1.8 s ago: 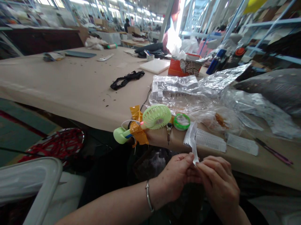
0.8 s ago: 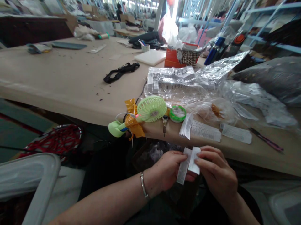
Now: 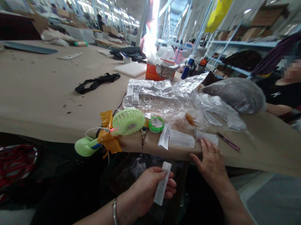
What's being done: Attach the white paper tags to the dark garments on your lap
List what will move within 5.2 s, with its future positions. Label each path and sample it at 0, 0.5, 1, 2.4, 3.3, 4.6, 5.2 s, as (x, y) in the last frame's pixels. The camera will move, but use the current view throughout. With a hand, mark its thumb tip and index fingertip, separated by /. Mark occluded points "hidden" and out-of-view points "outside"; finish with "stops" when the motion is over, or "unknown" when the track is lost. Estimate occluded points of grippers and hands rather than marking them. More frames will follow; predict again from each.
white paper tag set: (162, 183) (161, 186) (159, 183) (161, 203) (154, 193) (153, 176) (143, 168)
left hand: (169, 171)/(171, 176) (167, 173)/(170, 178) (167, 174)/(165, 177) (173, 192)/(171, 204) (165, 181)/(164, 191) (156, 177)/(155, 189) (145, 172)/(148, 179)
right hand: (191, 154)/(200, 140) (208, 155)/(208, 153) (165, 197)/(158, 201) (169, 195)/(165, 186) (163, 185)/(161, 169) (158, 176)/(156, 176) (146, 168)/(147, 171)

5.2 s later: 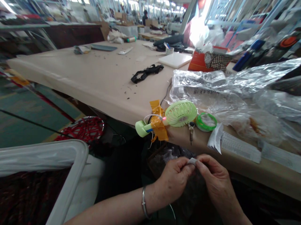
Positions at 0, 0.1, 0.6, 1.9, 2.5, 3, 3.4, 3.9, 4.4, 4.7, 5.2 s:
white paper tag set: (192, 161) (191, 155) (190, 148) hidden hidden hidden hidden hidden hidden hidden hidden
white paper tag set: hidden hidden hidden hidden (217, 140) (215, 165) (199, 176) (195, 183) (203, 187) (211, 185) (220, 192)
left hand: (194, 166)/(196, 174) (191, 159)/(194, 165) (188, 148)/(191, 156) (183, 154)/(186, 154) (193, 170)/(197, 174) (227, 164)/(221, 168) (210, 171)/(206, 173) (204, 175)/(201, 181) (212, 178)/(212, 182) (219, 175)/(224, 182) (239, 187)/(233, 188)
right hand: (196, 163)/(196, 166) (193, 156)/(194, 161) (192, 149)/(192, 154) (217, 164)/(216, 161) (223, 154)/(222, 155) (220, 186)/(214, 184) (217, 135)/(215, 125) (239, 141)/(239, 138) (233, 159)/(230, 151) (240, 172)/(235, 171) (226, 196)/(220, 201)

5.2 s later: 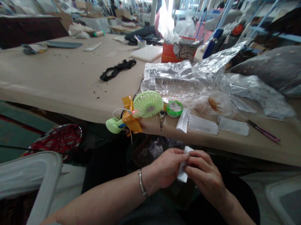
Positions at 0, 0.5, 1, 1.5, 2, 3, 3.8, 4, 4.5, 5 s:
white paper tag set: (185, 164) (182, 164) (182, 165) (176, 162) (176, 163) (179, 175) (171, 169) (170, 169) (166, 169) (167, 162)
left hand: (196, 156)/(195, 159) (187, 152)/(189, 157) (186, 154)/(190, 158) (185, 155)/(182, 156) (184, 153)/(182, 157) (191, 166)/(188, 177) (182, 163)/(181, 166) (181, 161)/(181, 165) (177, 156)/(176, 162) (175, 158)/(175, 164)
right hand: (189, 166)/(186, 172) (215, 140)/(227, 126) (230, 148)/(229, 146) (183, 170)/(177, 169) (182, 171)/(176, 170) (182, 169)/(178, 164) (178, 161)/(175, 151) (179, 160)/(177, 147) (175, 158)/(173, 148) (173, 152)/(173, 155)

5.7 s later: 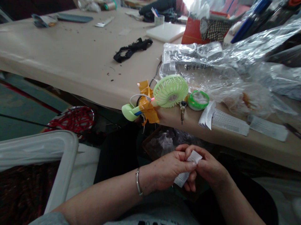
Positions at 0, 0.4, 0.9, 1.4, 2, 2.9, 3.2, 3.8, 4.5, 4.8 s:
white paper tag set: (187, 169) (184, 163) (181, 160) (180, 146) (179, 131) (181, 125) hidden hidden hidden hidden
white paper tag set: hidden hidden hidden hidden hidden hidden hidden (206, 116) (201, 145) (193, 155)
left hand: (204, 165)/(196, 176) (198, 159)/(193, 168) (193, 154)/(193, 161) (186, 147)/(186, 157) (178, 129)/(181, 134) (178, 125)/(181, 132) (175, 129)/(179, 135) (177, 143)/(179, 149) (211, 140)/(209, 144) (204, 146)/(204, 147)
right hand: (195, 164)/(188, 159) (190, 157)/(185, 144) (194, 151)/(192, 144) (185, 142)/(186, 147) (182, 129)/(182, 134) (184, 126)/(183, 129) (187, 137)/(186, 136) (211, 130)/(207, 127) (210, 158)/(206, 154) (222, 134)/(222, 126)

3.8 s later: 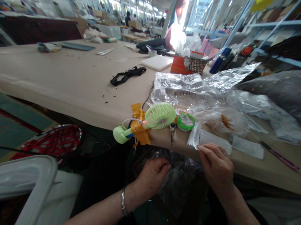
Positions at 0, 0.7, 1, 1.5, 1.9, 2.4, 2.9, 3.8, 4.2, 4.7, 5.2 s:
white paper tag set: (195, 137) (192, 169) (186, 180) (189, 186) (193, 192) (187, 192) (184, 192) (183, 186) (183, 187) (184, 197) (184, 204)
left hand: (169, 166)/(171, 173) (200, 163)/(199, 166) (195, 169)/(195, 169) (198, 174)/(201, 178) (201, 180)/(201, 184) (200, 177)/(200, 182) (194, 177)/(193, 182) (190, 176)/(188, 177) (191, 174)/(188, 179) (195, 182)/(196, 190) (201, 194)/(196, 209)
right hand: (200, 151)/(197, 148) (201, 183)/(196, 178) (211, 155)/(210, 147) (208, 179)/(203, 181) (198, 197)/(193, 201) (219, 181)/(215, 172) (239, 164)/(240, 158) (188, 196)/(183, 196) (188, 199)/(182, 199) (198, 188)/(196, 176) (193, 196)/(187, 187)

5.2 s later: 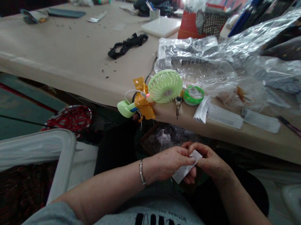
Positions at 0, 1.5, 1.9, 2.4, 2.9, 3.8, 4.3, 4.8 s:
white paper tag set: (186, 167) (176, 135) (175, 125) (176, 123) (177, 119) hidden hidden hidden
white paper tag: hidden hidden hidden hidden hidden (201, 111) (203, 125) (195, 143)
left hand: (203, 159)/(197, 170) (180, 136)/(180, 146) (174, 126)/(177, 131) (174, 122)/(177, 127) (173, 120)/(176, 127) (175, 141)/(179, 143) (202, 127)/(205, 136) (200, 137)/(202, 139)
right hand: (195, 162)/(189, 155) (179, 134)/(180, 138) (178, 125)/(177, 128) (178, 123)/(178, 124) (179, 121)/(179, 123) (206, 125)/(202, 121) (207, 140)/(204, 138) (216, 128)/(219, 119)

